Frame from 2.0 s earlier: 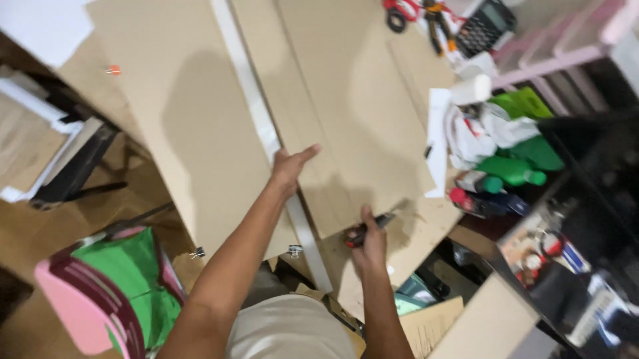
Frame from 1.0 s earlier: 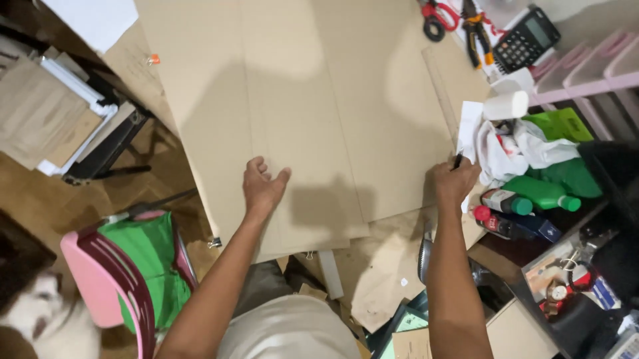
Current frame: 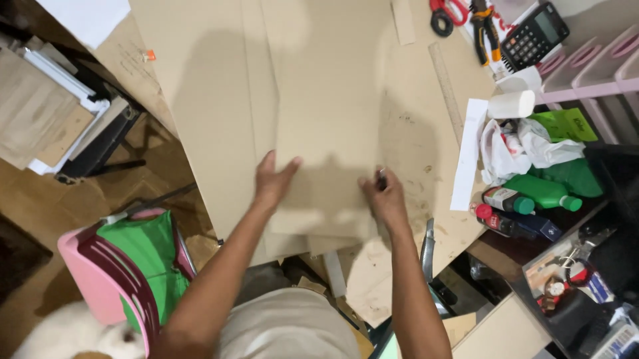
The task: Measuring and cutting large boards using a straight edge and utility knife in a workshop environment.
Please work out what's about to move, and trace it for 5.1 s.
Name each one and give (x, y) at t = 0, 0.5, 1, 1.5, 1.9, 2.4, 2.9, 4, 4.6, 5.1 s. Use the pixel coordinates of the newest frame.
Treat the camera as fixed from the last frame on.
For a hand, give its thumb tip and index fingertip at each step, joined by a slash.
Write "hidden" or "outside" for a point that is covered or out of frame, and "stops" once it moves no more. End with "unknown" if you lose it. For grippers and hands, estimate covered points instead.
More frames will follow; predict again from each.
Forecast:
black pen: (380, 179) (435, 183) (385, 130) (402, 124) (381, 145) (405, 142) (433, 173) hidden hidden hidden
pair of long tan boards: (321, 115) (286, 116) (288, 117) (290, 116) (261, 119) (260, 124) (289, 116) (301, 116) (297, 114) (223, 168)
long tan board: hidden (346, 173) (346, 173) (346, 173) (346, 173) (346, 173) (346, 173) (437, 96) (432, 95) (432, 95)
left hand: (295, 161)/(279, 152) (236, 169)/(236, 169) (264, 164)/(256, 159) (257, 168)/(250, 163) (234, 168)/(228, 165) (242, 167)/(234, 161) (276, 173)/(254, 162) (281, 162)/(277, 162) (269, 173)/(271, 162) (89, 179)/(119, 131)
right hand: (360, 182)/(368, 184) (419, 184)/(414, 168) (363, 128)/(360, 127) (389, 116)/(387, 116) (366, 137)/(364, 135) (391, 137)/(389, 143) (420, 182)/(421, 189) (478, 194)/(473, 195) (398, 185)/(394, 172) (393, 235)/(384, 221)

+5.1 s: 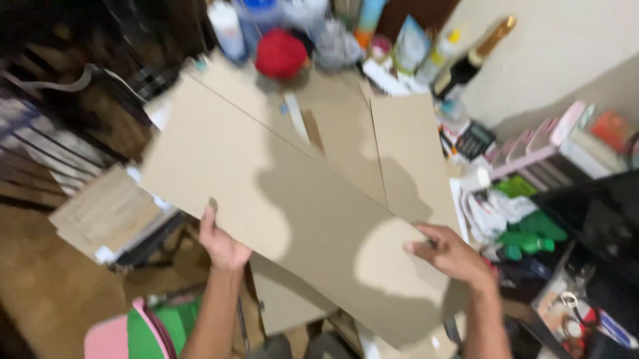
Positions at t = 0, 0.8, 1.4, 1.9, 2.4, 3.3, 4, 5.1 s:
pair of long tan boards: (295, 204) (306, 226) (325, 231) (339, 235) (316, 232) (377, 284) outside outside
long tan board: (513, 334) (513, 334) (513, 334) (513, 334) (513, 334) (513, 334) (513, 334) outside
left hand: (216, 212)/(230, 190) (244, 240)/(255, 229) unknown
right hand: (409, 245)/(400, 237) (420, 266)/(412, 267) unknown

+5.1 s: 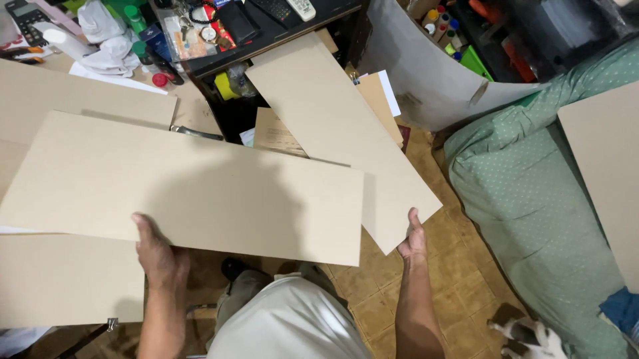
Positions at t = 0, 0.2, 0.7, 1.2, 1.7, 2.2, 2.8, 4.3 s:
pair of long tan boards: (190, 187) (170, 189) (143, 194) (144, 200) (138, 205) (102, 226) (81, 243) (33, 237)
long tan board: (341, 140) (341, 140) (343, 141) (391, 152) (397, 154) (318, 159) (320, 154) (323, 153)
left hand: (137, 210)/(155, 208) (120, 222)/(138, 218) (82, 236)/(117, 225) (65, 249)/(103, 219) (67, 255)/(104, 233) (19, 283)/(52, 277) outside/(28, 283) (30, 276)/(19, 279)
right hand: (413, 204)/(401, 204) (416, 211)/(418, 216) (417, 211)/(422, 213) (489, 215)/(481, 202) (486, 236)/(478, 228) (398, 223)/(397, 221) (403, 225)/(398, 226) (390, 238)/(390, 245)

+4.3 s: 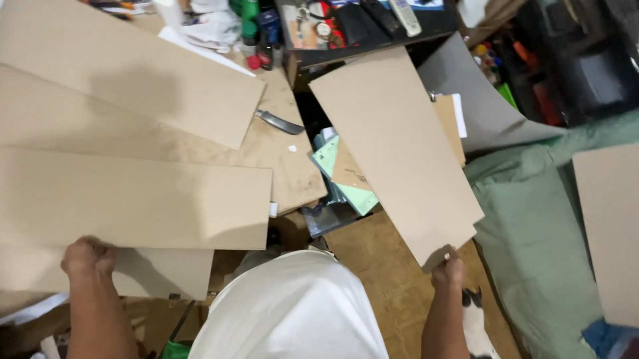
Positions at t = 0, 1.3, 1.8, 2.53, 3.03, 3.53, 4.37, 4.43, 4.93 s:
pair of long tan boards: (105, 199) (111, 194) (115, 183) (193, 153) (191, 181) (370, 187) (407, 168) (408, 164) (409, 134)
long tan board: (391, 160) (462, 190) (409, 152) (205, 144) (200, 182) (370, 187) (407, 168) (408, 164) (409, 134)
left hand: (99, 240)/(86, 242) (85, 237)/(102, 216) (74, 242)/(97, 225) (79, 215)/(74, 175) (64, 210)/(68, 157) (326, 182)/(323, 176) (366, 155)/(364, 159) (373, 152)/(372, 158) (283, 254)/(280, 249)
right hand: (452, 247)/(444, 254) (527, 278)/(522, 272) (525, 284)/(542, 264) (352, 189)/(388, 147) (327, 211)/(328, 194) (462, 271)/(451, 264) (467, 236)/(454, 228) (465, 236)/(451, 237) unknown

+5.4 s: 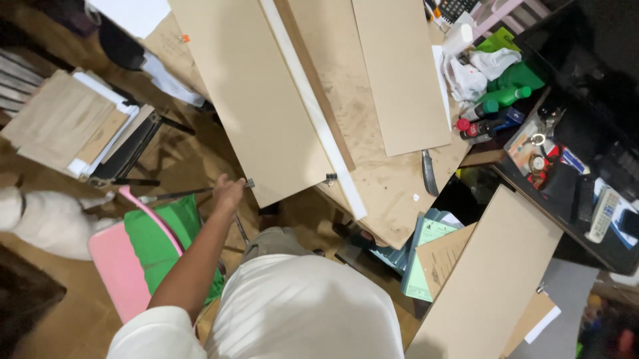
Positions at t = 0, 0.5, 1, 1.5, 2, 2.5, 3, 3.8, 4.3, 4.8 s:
wide tan board with binder clips: (250, 90) (240, 77) (238, 75) (241, 75) (239, 75) (250, 83) (257, 80) (258, 49) (254, 69) (248, 58)
long white straight edge: (310, 100) (291, 70) (296, 74) (301, 85) (301, 85) (309, 75) (317, 68) (355, 61) (361, 105) (359, 89)
black binder clip: (330, 177) (330, 177) (330, 177) (331, 181) (395, 184) (400, 181) stops
left hand: (243, 178)/(225, 175) (250, 160)/(236, 158) (251, 160)/(248, 162) (247, 158)/(248, 161) (249, 159)/(243, 163) (247, 167)/(242, 168) (241, 154)/(238, 165) (235, 92)/(234, 107) (232, 105)/(218, 122) (229, 100)/(222, 112)
right hand: (438, 319)/(449, 316) (338, 196)/(352, 172) (334, 187)/(338, 190) (332, 179)/(325, 183) (388, 182)/(395, 189) (355, 179)/(366, 159) (375, 173)/(381, 155) (388, 144)/(402, 131) (362, 189)/(387, 168) (315, 23)/(317, 20)

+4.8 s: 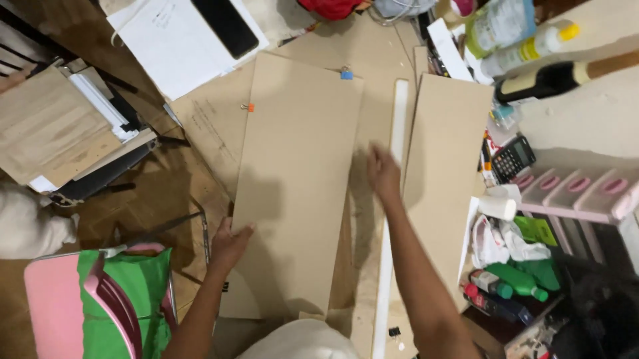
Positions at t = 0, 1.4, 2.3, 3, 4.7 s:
long tan board: (442, 184) (442, 184) (427, 178) (410, 168) (256, 216)
wide tan board with binder clips: (292, 189) (292, 182) (288, 192) (290, 201) (261, 231)
left hand: (254, 225)/(240, 221) (257, 227)/(247, 226) (251, 256)/(239, 257) (248, 251)/(236, 245) (222, 347)/(213, 315)
right hand: (372, 154)/(374, 146) (380, 164)/(386, 172) (449, 252)/(465, 248) (449, 287)/(451, 283) (308, 273)/(297, 262)

